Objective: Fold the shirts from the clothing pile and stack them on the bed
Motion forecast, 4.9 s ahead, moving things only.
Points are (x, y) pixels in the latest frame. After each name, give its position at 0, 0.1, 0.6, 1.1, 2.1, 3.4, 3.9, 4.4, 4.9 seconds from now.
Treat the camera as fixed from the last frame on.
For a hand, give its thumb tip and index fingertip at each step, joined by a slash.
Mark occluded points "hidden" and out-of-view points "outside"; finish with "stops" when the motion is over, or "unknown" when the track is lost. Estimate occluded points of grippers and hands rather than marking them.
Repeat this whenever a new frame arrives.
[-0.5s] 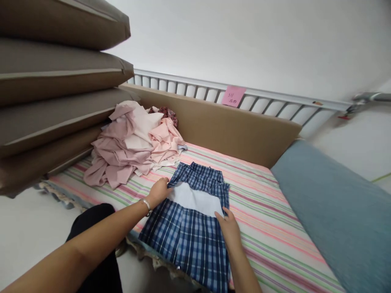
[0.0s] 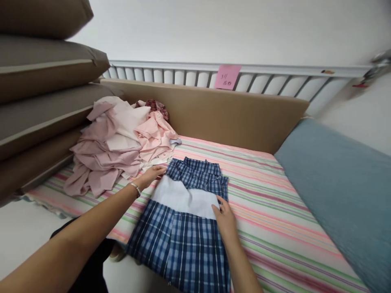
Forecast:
blue plaid shirt: (185, 218) (184, 218) (185, 220) (185, 220) (189, 215) (178, 230) (178, 238) (176, 247) (178, 245)
left hand: (167, 168)/(167, 171) (164, 168)/(164, 169) (162, 191)/(156, 195) (164, 183)/(161, 188) (187, 215)/(189, 200) (166, 221)/(170, 215) (143, 211)/(153, 201) (143, 214)/(140, 214) (146, 211)/(142, 214)
right hand: (214, 204)/(216, 196) (213, 202)/(216, 194) (219, 204)/(219, 195) (224, 206)/(220, 198) (200, 212)/(204, 203) (184, 266)/(181, 267) outside (233, 292)/(233, 272) (231, 290)/(239, 280)

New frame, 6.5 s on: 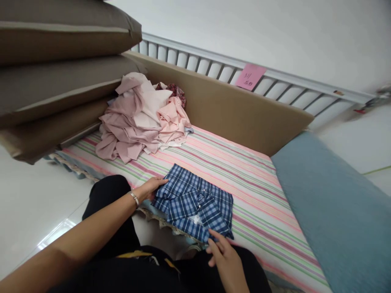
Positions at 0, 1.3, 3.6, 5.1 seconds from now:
blue plaid shirt: (195, 203) (192, 205) (200, 181) (200, 181)
left hand: (170, 180)/(167, 183) (179, 167)/(172, 171) unknown
right hand: (206, 237)/(206, 230) (231, 194)/(232, 190) unknown

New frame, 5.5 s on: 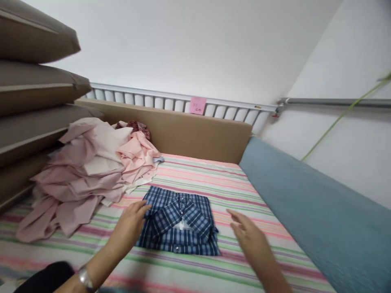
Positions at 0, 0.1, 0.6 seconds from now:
left hand: (142, 214)/(152, 205) (145, 218)/(160, 208) (150, 219)/(161, 211)
right hand: (234, 227)/(223, 212) (224, 237)/(209, 216) (211, 234)/(199, 223)

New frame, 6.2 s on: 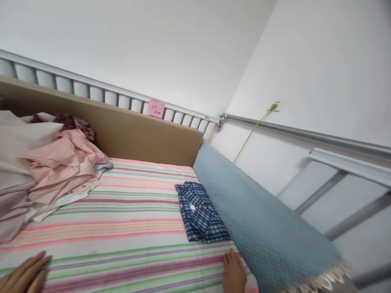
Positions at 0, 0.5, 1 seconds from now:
right hand: (224, 247)/(220, 242) (223, 220)/(222, 222) (219, 224)/(224, 220)

